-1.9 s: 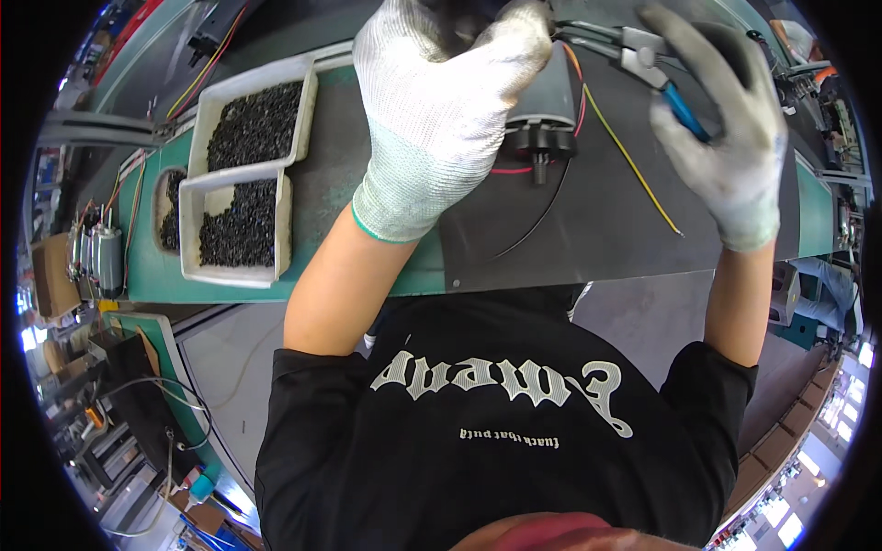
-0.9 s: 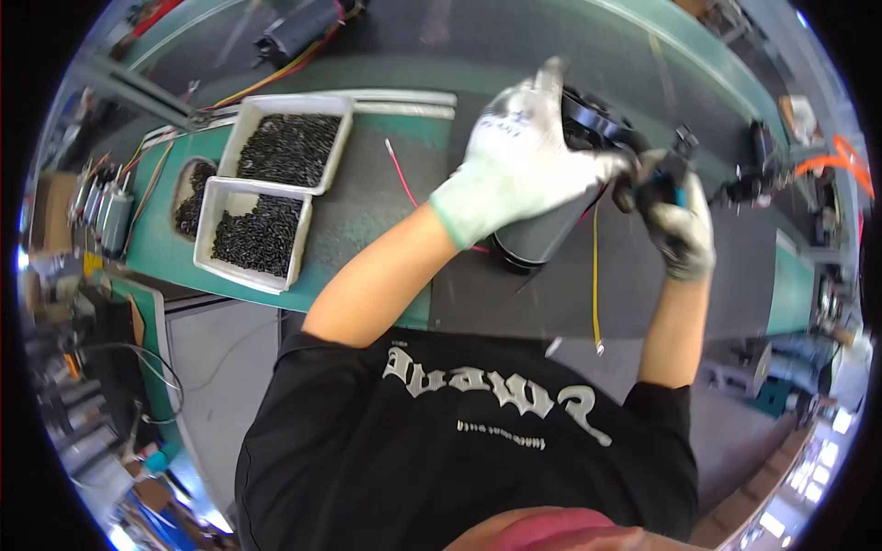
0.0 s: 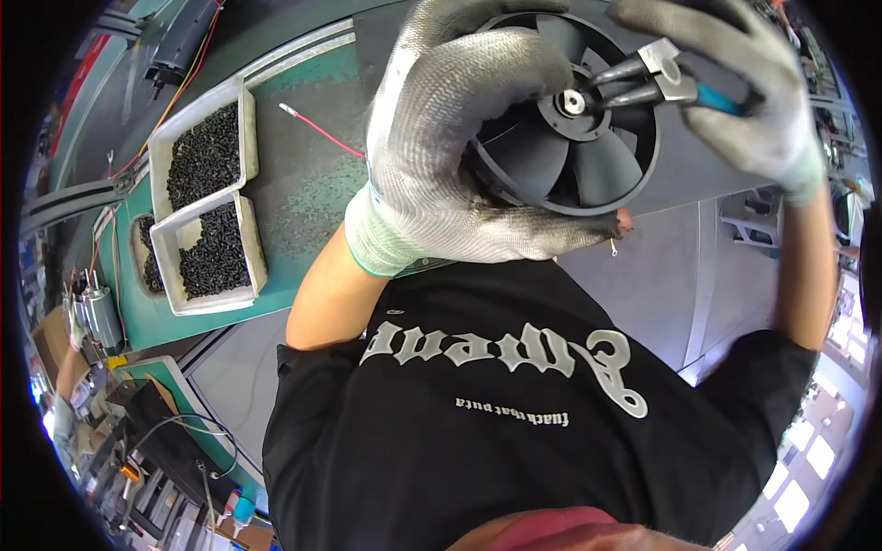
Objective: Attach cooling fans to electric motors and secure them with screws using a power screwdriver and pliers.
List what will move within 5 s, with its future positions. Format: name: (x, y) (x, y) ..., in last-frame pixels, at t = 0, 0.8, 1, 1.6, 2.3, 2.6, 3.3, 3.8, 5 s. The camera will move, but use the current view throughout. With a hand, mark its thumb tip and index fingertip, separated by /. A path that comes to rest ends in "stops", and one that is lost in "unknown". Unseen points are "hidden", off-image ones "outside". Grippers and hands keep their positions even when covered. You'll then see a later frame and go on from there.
grey electric motor with black fan: (565, 117) (579, 134) (546, 33) outside outside stops
grey electric motor with black fan: (182, 41) (182, 41) (182, 41) (182, 41) outside outside (415, 42) (429, 74) (429, 74)
grey power screwdriver: (726, 10) (726, 10) (726, 10) (726, 10) (726, 10) (726, 10) (726, 10) (726, 10) (628, 93)
left hand: (593, 215)/(567, 81) (608, 228)/(588, 28) (554, 84)/(481, 7) (434, 195)/(420, 164) (444, 196)/(450, 173) (443, 202)/(445, 181) (414, 238)/(399, 213) (190, 142)/(178, 130) (459, 119)/(473, 128)
right hand: (684, 99)/(641, 19) (596, 151)/(602, 89) (523, 132)/(517, 84) outside (185, 51)/(208, 49) outside (461, 145)/(492, 153) (718, 85)/(719, 70) (700, 70)/(697, 28)

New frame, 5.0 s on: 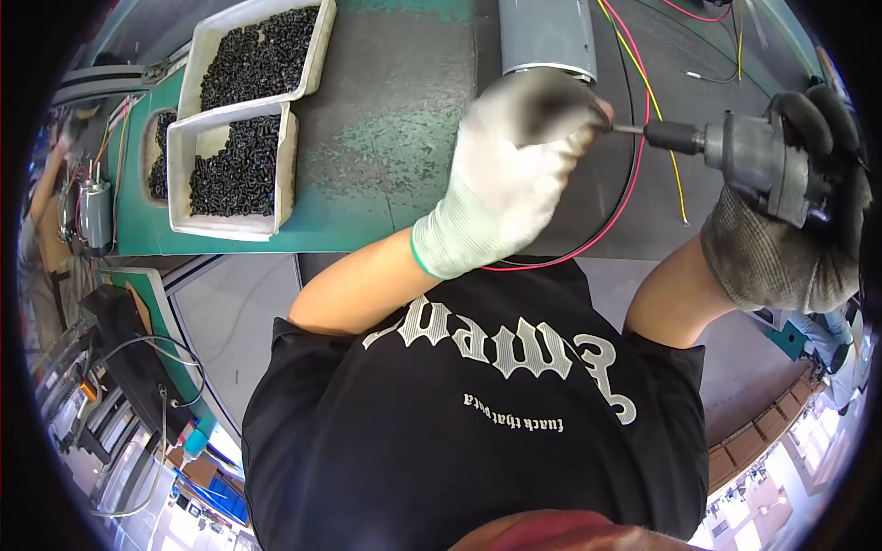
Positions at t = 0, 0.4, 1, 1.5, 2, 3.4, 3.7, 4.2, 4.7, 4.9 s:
grey power screwdriver: (761, 163) (728, 191) (712, 159) (719, 128) (689, 117) (741, 162) (736, 165) (741, 163) (736, 171) (800, 213)
left hand: (599, 110)/(600, 124) (574, 148)/(582, 162) (541, 128)/(564, 153) (555, 123)/(559, 125) (551, 128)/(569, 130) (220, 136)/(209, 133) (219, 137)/(207, 134) (214, 132)/(198, 127) (443, 155)/(458, 89) (534, 134)/(577, 116)
right hand: (826, 180)/(833, 143) (800, 210)/(810, 173) (790, 168)/(791, 131) (783, 132)/(777, 98) (738, 115)/(752, 83) (788, 159)/(781, 130) (783, 155)/(779, 129) (787, 154)/(780, 123) (817, 191)/(808, 136) (845, 273)/(848, 207)

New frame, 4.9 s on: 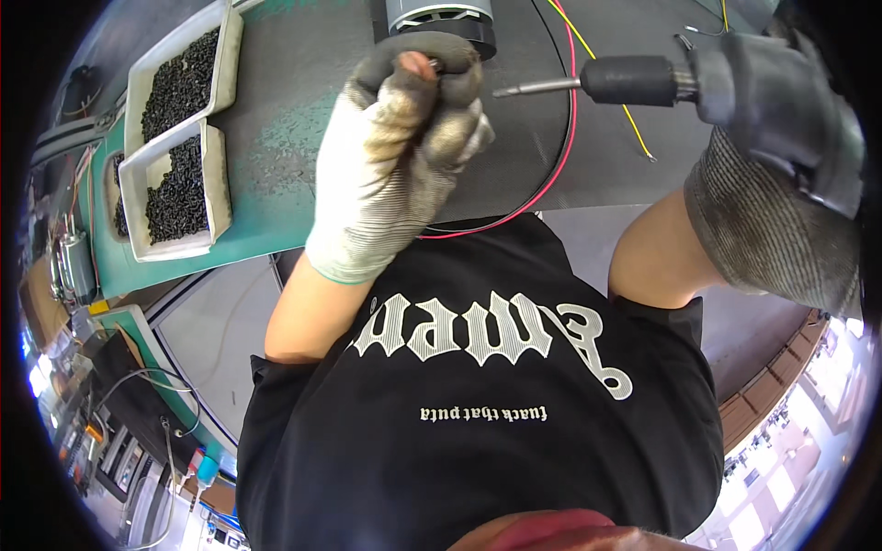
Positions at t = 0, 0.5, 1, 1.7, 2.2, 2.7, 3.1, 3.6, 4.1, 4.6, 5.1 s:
grey power screwdriver: (774, 107) (664, 47) (485, 21) (353, 44) (321, 29) (353, 9) (742, 1) hidden hidden hidden hidden
small black screw: (436, 65) (502, 90) (501, 104) hidden hidden hidden hidden hidden hidden hidden hidden
left hand: (385, 73)/(449, 45) (434, 91)/(500, 71) (460, 85)/(496, 91) (440, 76)/(468, 110) (466, 72)/(506, 90) (471, 69)/(506, 96) (482, 95)/(461, 98) (187, 196)/(184, 188) (119, 202)/(114, 193) (104, 210)/(105, 206) (106, 206)/(104, 200)

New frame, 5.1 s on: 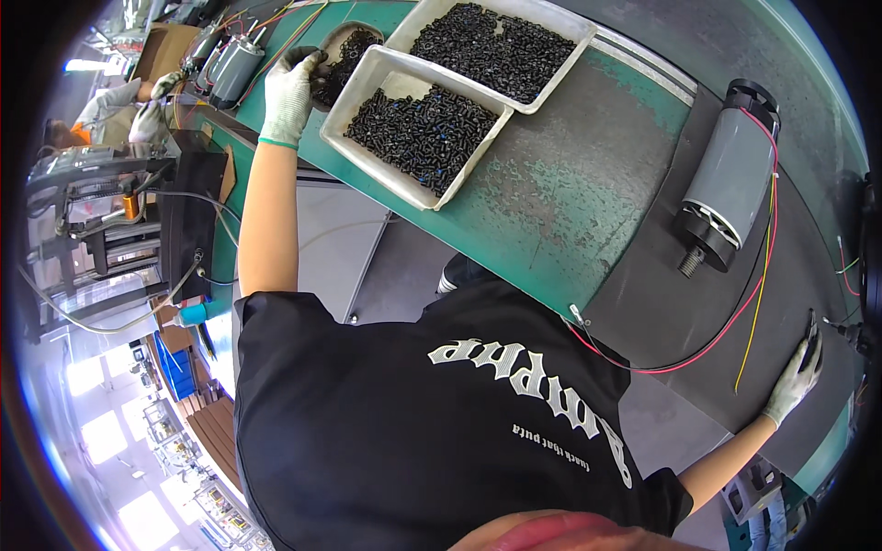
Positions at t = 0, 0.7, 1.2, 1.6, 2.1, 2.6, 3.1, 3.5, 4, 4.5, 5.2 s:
grey electric motor with black fan: (729, 174) (729, 174) (729, 174) (729, 174) (729, 174) (736, 177) (719, 173) (763, 269) (748, 282) (743, 302) (823, 99)
blue-handled pliers: (812, 335) (824, 348) (781, 319) (769, 308) (767, 280) (833, 212) (809, 186) (842, 379) (833, 346) (814, 261) (814, 261)
small black retaining ring: hidden hidden hidden (742, 242) (731, 228) (763, 259) (791, 291) (809, 316) hidden hidden hidden
left hand: (314, 56)/(315, 48) (305, 57)/(307, 46) (620, 145)/(624, 124) (740, 230)/(739, 211) (727, 218)/(727, 200) (772, 126)/(754, 101) (786, 132)/(736, 97) (748, 378)/(847, 208) (725, 395)/(800, 320) (739, 406)/(845, 239) (273, 131)/(275, 126)
right hand: (807, 342)/(821, 335) (814, 348)/(827, 347) (771, 326)/(805, 295) (760, 323)/(802, 277) (765, 310)/(796, 255) (816, 226)/(824, 210) (801, 198)/(799, 186) (829, 414)/(860, 336) (812, 409)/(830, 357) (734, 312)/(793, 275) unknown

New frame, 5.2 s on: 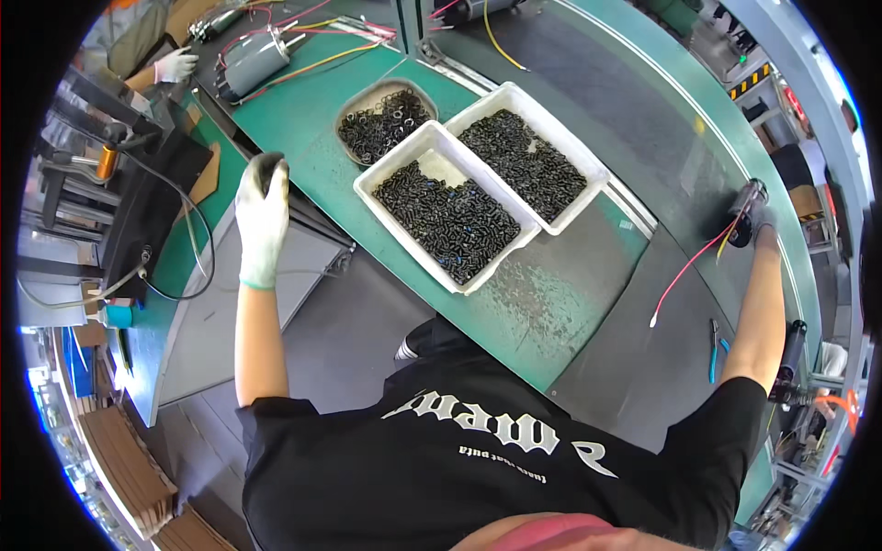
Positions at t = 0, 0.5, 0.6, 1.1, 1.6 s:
grey electric motor with black fan: (475, 7) (475, 7) (475, 0) (512, 4) (666, 197)
left hand: (278, 164)/(276, 158) (295, 141)/(280, 128) (299, 138)/(283, 124) (296, 139)/(280, 124) (293, 129)/(274, 117)
right hand: (746, 173)/(752, 173) (436, 27)/(436, 25) (416, 16)/(420, 18) (546, 2)/(528, 11) (659, 258)/(666, 277)

